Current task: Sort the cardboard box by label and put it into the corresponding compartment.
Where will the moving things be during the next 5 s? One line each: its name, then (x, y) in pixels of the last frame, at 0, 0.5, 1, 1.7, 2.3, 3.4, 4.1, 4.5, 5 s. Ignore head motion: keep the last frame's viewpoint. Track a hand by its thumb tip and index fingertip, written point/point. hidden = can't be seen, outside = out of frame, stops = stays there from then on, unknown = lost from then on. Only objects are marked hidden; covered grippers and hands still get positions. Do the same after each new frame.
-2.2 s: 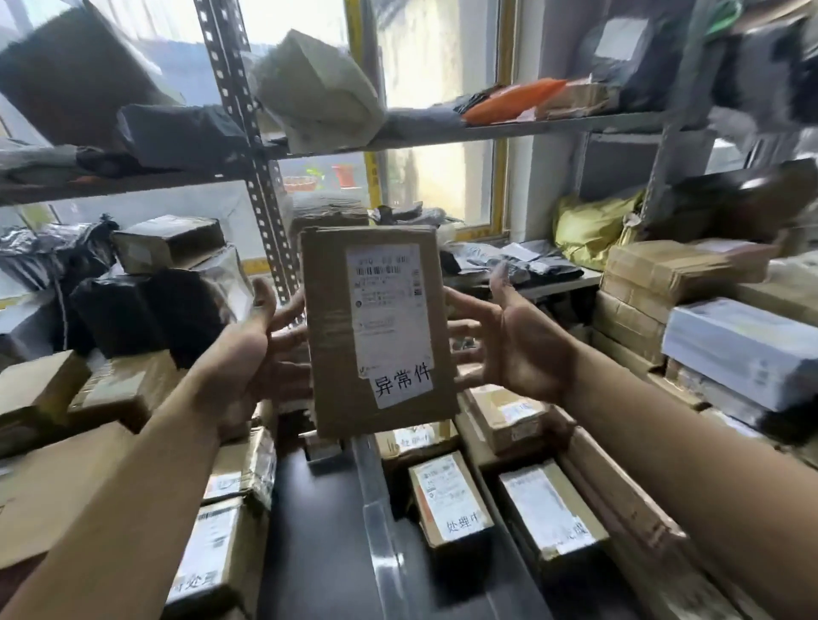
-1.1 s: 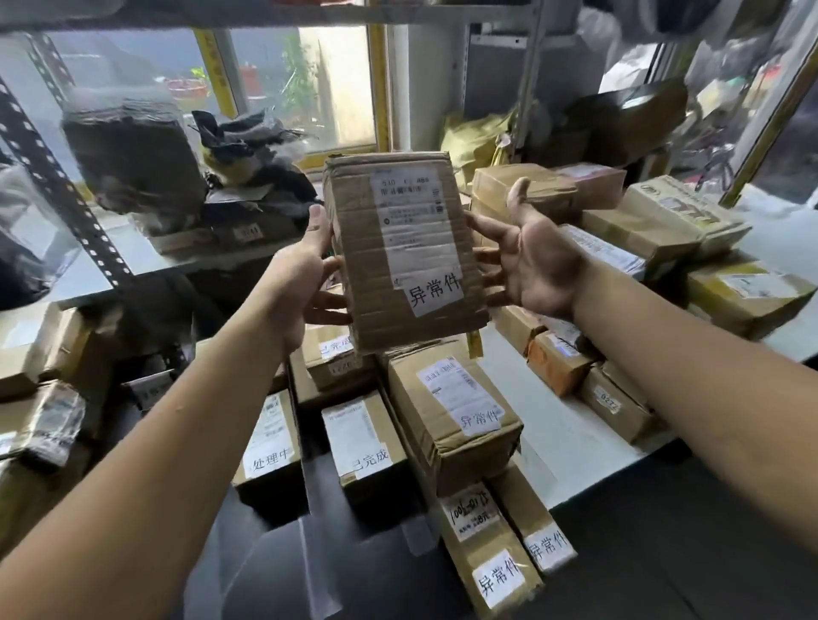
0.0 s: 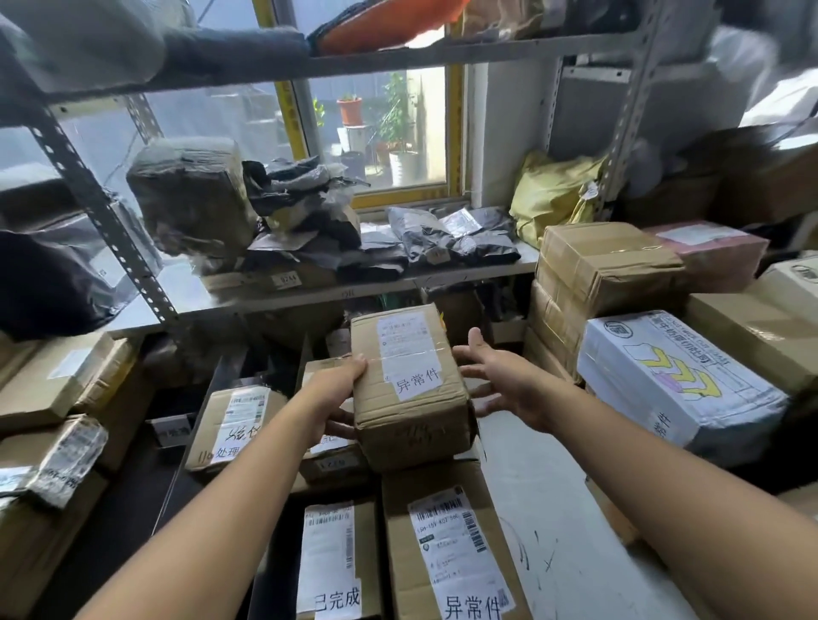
wide creased cardboard box labeled 异常件: (409, 384) (419, 354) stops
left hand: (365, 356)/(372, 375) (188, 383)/(186, 366) outside outside outside outside outside outside outside
right hand: (470, 327)/(453, 346) (376, 335)/(386, 319) outside outside outside outside outside outside outside

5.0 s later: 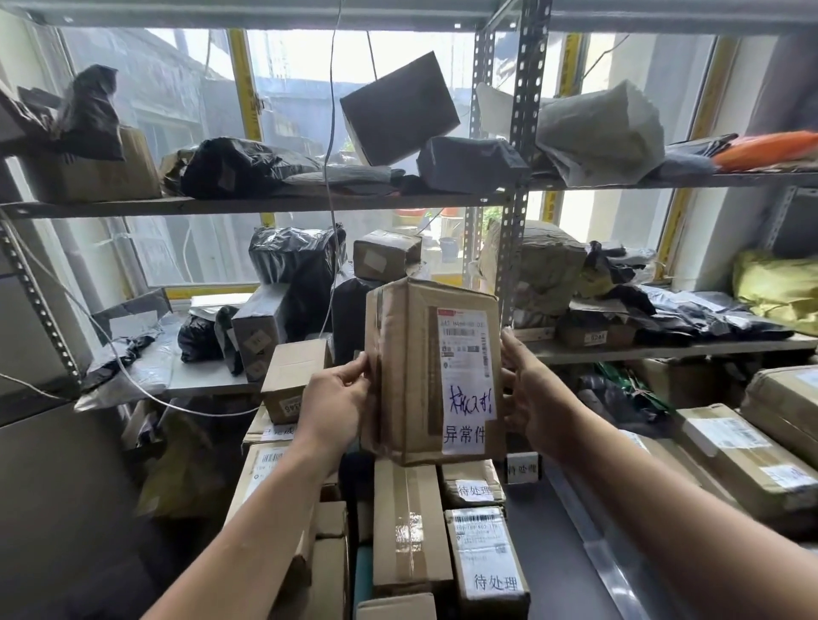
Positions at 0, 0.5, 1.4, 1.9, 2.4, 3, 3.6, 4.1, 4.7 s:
Hello cardboard box with blue handwriting, labeled 异常件: (435, 373) (450, 379) (817, 462) outside outside outside outside outside outside
left hand: (368, 374)/(374, 351) (372, 339)/(400, 345) (717, 396)/(753, 414) outside outside outside outside outside outside
right hand: (498, 329)/(462, 362) (535, 328)/(490, 345) outside outside outside outside outside outside outside

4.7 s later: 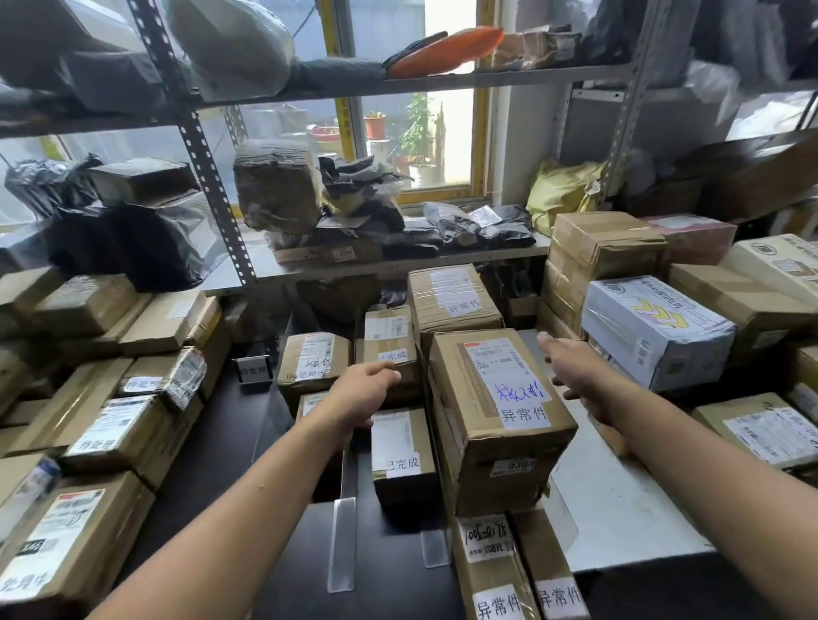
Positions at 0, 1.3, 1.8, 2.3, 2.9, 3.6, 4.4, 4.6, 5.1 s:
narrow cardboard box with barcode and 待处理 label: hidden outside outside outside outside outside (101, 374) (159, 390) (205, 395)
left hand: (395, 369)/(399, 359) outside outside outside outside outside (33, 356)/(55, 367) (98, 374)/(118, 383) (166, 383)/(177, 390)
right hand: (539, 333)/(537, 344) (64, 384)/(82, 377) (27, 382)/(46, 378) outside outside outside (106, 349)/(100, 363) (170, 360)/(167, 373) (208, 374)/(204, 380)

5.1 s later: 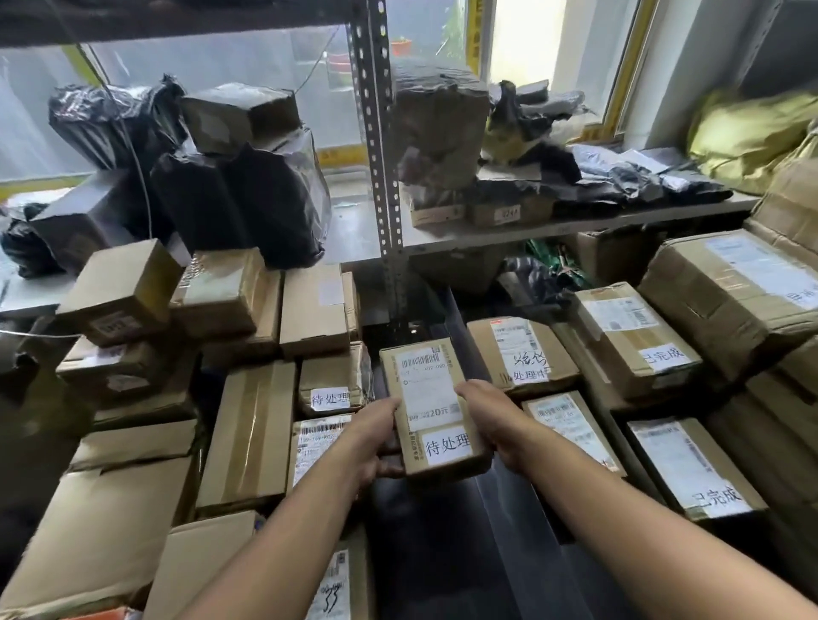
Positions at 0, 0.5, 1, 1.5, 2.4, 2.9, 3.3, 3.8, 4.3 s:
narrow cardboard box with barcode and 待处理 label: (432, 409) (435, 405) (449, 412) stops
X46 cardboard box labeled 处理中: (337, 582) (337, 582) (337, 582) (337, 582) (337, 582) (337, 582) (337, 582) outside (468, 549)
left hand: (401, 401)/(420, 410) (412, 417)/(414, 402) (419, 408)/(404, 394) (369, 390)/(372, 380) (198, 590)/(216, 552) outside outside outside (380, 538)/(420, 572)
right hand: (458, 388)/(446, 395) (435, 393)/(444, 384) (464, 383)/(463, 394) (462, 351)/(454, 351) (354, 541)/(361, 512) outside/(354, 612) outside (406, 599)/outside (539, 512)/(493, 540)

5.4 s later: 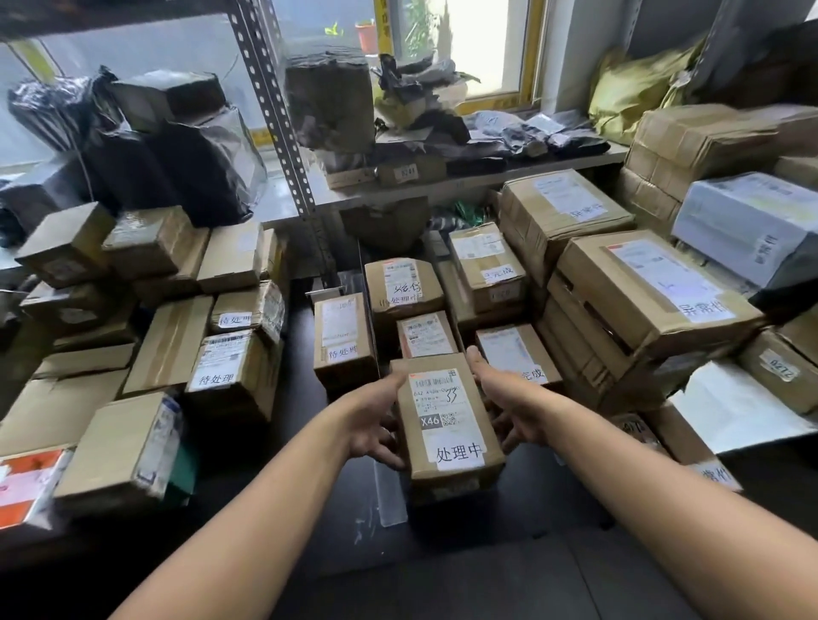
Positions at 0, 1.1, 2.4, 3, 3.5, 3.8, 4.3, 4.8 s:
small cardboard box with 待处理 sticker on a plain face: (121, 451) (121, 451) (121, 451) (126, 470) (128, 455) (122, 426) (63, 402) (59, 377)
left hand: (431, 366)/(424, 399) (406, 362)/(398, 356) (60, 466)/(75, 439) (80, 449)/(90, 436) (113, 454)/(100, 425) (76, 426)/(74, 383) outside/(17, 372) outside
right hand: (468, 345)/(453, 390) (452, 350)/(452, 347) (122, 457)/(149, 447) (148, 457)/(145, 477) (129, 473)/(115, 486) (147, 417)/(124, 433) (76, 388)/(64, 398) (102, 348)/(81, 374)

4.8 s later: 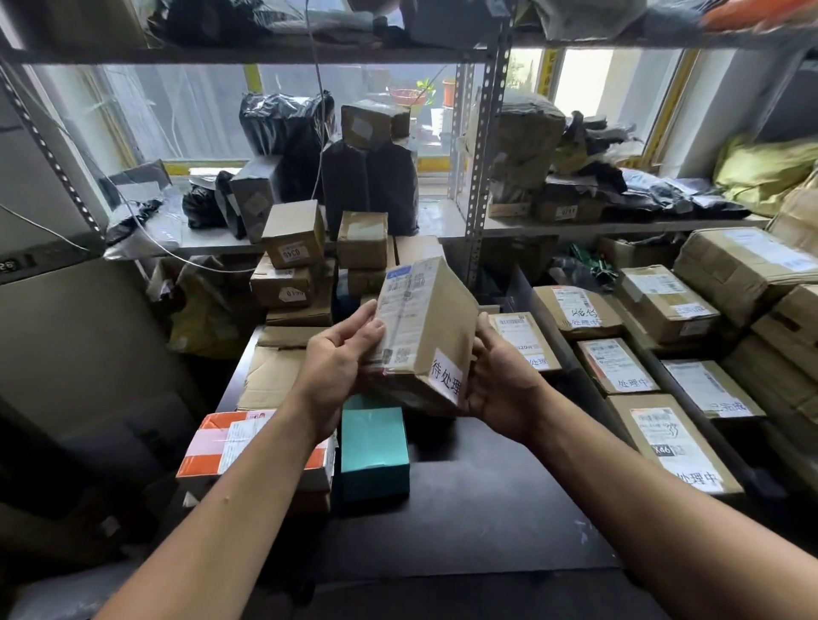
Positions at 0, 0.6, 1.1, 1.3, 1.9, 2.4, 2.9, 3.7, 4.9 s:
small cardboard box with 待处理 sticker on a plain face: (422, 335) (433, 361) (487, 398) (526, 414) (551, 418) (558, 409) stops
orange and white box with pink tape: (236, 451) (236, 451) (236, 451) (236, 451) (236, 451) (236, 451) (236, 451) (236, 451) (276, 382)
left hand: (381, 325)/(386, 305) (377, 308)/(395, 319) (433, 344)/(456, 356) (473, 360)/(493, 373) (522, 371)/(534, 390) (531, 381)/(531, 389) (528, 358)/(524, 351) (296, 393)/(297, 388) (162, 369)/(190, 379)
right hand: (481, 314)/(438, 336) (500, 308)/(453, 334) (552, 347)/(506, 372) (581, 363)/(538, 389) (581, 371)/(562, 387) (573, 384)/(558, 382) (580, 342)/(565, 338) (435, 371)/(430, 366) (331, 347)/(313, 368)

